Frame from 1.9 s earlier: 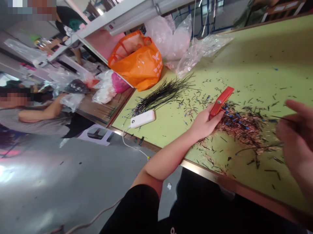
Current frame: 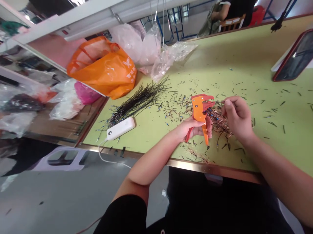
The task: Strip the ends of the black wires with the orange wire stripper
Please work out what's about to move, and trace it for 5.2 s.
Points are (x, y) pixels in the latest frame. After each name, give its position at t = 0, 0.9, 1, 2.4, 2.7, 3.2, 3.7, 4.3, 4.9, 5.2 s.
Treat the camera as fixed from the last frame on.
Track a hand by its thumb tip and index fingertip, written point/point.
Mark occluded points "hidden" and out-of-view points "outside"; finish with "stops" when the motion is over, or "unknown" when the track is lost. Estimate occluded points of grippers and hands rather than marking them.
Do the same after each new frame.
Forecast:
orange wire stripper: (200, 112) (203, 113) (203, 113) (204, 116) (200, 114) (200, 114) (200, 113) (187, 108) (201, 117) (200, 117)
black wire: (221, 103) (221, 104) (220, 105) (222, 104) (223, 105) (220, 107) (219, 106) (236, 102) (218, 111) (213, 114)
left hand: (203, 124)/(208, 125) (208, 125)/(210, 127) (209, 125)/(209, 127) (210, 129)/(209, 132) (206, 126)/(207, 128) (208, 126)/(205, 130) (211, 123)/(201, 132) (188, 108)/(188, 119) (201, 123)/(204, 132) (201, 122)/(204, 133)
right hand: (226, 100)/(224, 106) (219, 104)/(220, 108) (218, 105)/(219, 109) (222, 106)/(221, 111) (224, 105)/(225, 111) (221, 107)/(222, 114) (220, 107)/(221, 113) (243, 97)/(243, 104) (217, 111)/(216, 117) (212, 114)/(211, 122)

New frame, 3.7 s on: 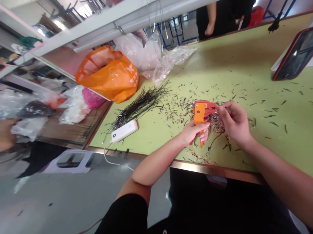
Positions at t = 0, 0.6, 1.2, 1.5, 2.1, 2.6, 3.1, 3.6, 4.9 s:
orange wire stripper: (201, 114) (187, 109) (201, 118) (200, 118) (199, 117) (199, 116) (191, 109) (195, 110) (194, 111)
black wire: (219, 107) (235, 103) (218, 112) (213, 114) (211, 115) (212, 115) (219, 107) (222, 105) (228, 104)
left hand: (211, 124)/(202, 133) (188, 110)/(189, 120) (201, 124)/(204, 133) (201, 123)/(205, 133) (205, 123)/(201, 134) (209, 124)/(200, 135) (199, 117)/(199, 120) (184, 113)/(189, 103) (201, 121)/(208, 117)
right hand: (219, 108)/(221, 114) (241, 97)/(243, 105) (216, 112)/(216, 118) (211, 115)/(211, 123) (208, 117)/(207, 122) (208, 116)/(206, 120) (218, 107)/(218, 113) (222, 104)/(220, 110) (227, 107)/(224, 112)

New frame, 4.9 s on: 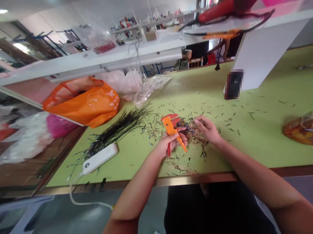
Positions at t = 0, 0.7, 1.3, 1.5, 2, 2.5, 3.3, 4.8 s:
orange wire stripper: (172, 128) (178, 134) (179, 134) (179, 134) (178, 134) (179, 133) (162, 126) (177, 131)
black wire: (196, 120) (194, 122) (193, 123) (192, 125) (191, 125) (191, 125) (209, 112) (190, 126)
left hand: (177, 136)/(184, 131) (182, 141)/(190, 142) (183, 141)/(189, 142) (184, 141)/(189, 143) (186, 140)/(184, 146) (188, 137)/(183, 146) (157, 121)/(167, 133) (175, 127)/(185, 136)
right hand: (194, 122)/(195, 126) (194, 123)/(194, 126) (192, 123)/(194, 129) (191, 124)/(193, 130) (190, 126)/(192, 131) (190, 124)/(193, 130) (212, 109)/(212, 116) (188, 128)/(187, 131)

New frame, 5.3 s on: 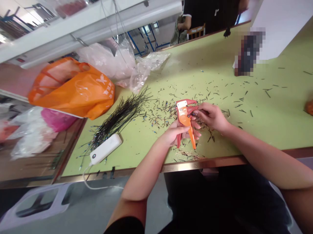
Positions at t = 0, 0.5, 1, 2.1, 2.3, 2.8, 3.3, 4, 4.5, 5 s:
orange wire stripper: (184, 118) (176, 112) (181, 113) (184, 116) (181, 114) (177, 110) (177, 110) (172, 110) (184, 115) (185, 115)
black wire: (197, 110) (198, 108) (197, 108) (197, 113) (195, 111) (200, 106) (203, 104) (205, 102) (203, 103) (201, 105)
left hand: (189, 126)/(193, 120) (181, 113)/(184, 117) (187, 121)/(190, 118) (192, 123)/(189, 127) (192, 122)/(188, 125) (188, 119)/(184, 118) (172, 114)/(173, 101) (181, 115)/(184, 108) (190, 124)/(194, 120) (193, 123)/(193, 123)
right hand: (194, 112)/(194, 114) (196, 109)/(195, 112) (195, 109)/(194, 112) (192, 114)/(193, 118) (192, 113)/(192, 117) (197, 106)/(196, 110) (198, 104)/(199, 108) (202, 103)/(200, 107) (200, 104)/(200, 108) (198, 106)/(200, 111)

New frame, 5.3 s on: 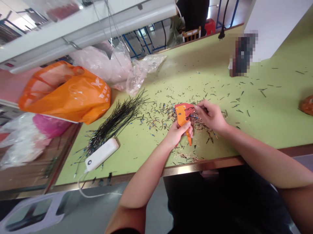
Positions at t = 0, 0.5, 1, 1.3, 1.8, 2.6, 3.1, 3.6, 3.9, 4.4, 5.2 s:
orange wire stripper: (182, 117) (182, 117) (183, 116) (182, 114) (162, 112) (180, 118) (179, 117) (180, 117) (180, 118) (177, 115) (182, 117)
black wire: (198, 107) (198, 106) (198, 105) (197, 105) (215, 91) (193, 113) (192, 115) (192, 115) (193, 115) (190, 113) (195, 106)
left hand: (192, 122)/(188, 128) (192, 121)/(188, 129) (189, 116)/(189, 126) (185, 114)/(187, 126) (163, 108)/(172, 116) (180, 120)/(188, 130) (181, 118)/(186, 130) (180, 117)/(185, 130) (181, 118)/(186, 131) (177, 111)/(182, 129) (178, 116)/(189, 127)
right hand: (195, 107)/(198, 112) (195, 106)/(198, 111) (195, 106)/(199, 111) (195, 106)/(198, 111) (210, 91)/(211, 97) (187, 116)/(187, 119) (184, 119)/(185, 120) (184, 118)/(184, 120) (185, 117)/(183, 118) (185, 115)/(185, 119) (193, 106)/(195, 112)

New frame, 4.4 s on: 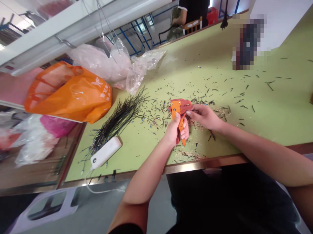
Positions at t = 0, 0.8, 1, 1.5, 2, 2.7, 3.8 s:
orange wire stripper: (178, 113) (182, 115) (184, 115) (183, 115) stops
black wire: (191, 110) (196, 102) (195, 103) (194, 106) (195, 105) (195, 103) (190, 111)
left hand: (177, 109)/(183, 127) (178, 114)/(190, 125) (180, 115)/(191, 126) (181, 114)/(190, 125) (184, 113)/(188, 127) (183, 109)/(188, 127) (180, 111)/(191, 121)
right hand: (186, 112)/(186, 117) (194, 103)/(197, 109) (197, 104)/(198, 109) (197, 107)/(199, 110) (195, 106)/(198, 110) (194, 102)/(197, 111) (190, 119)/(191, 105)

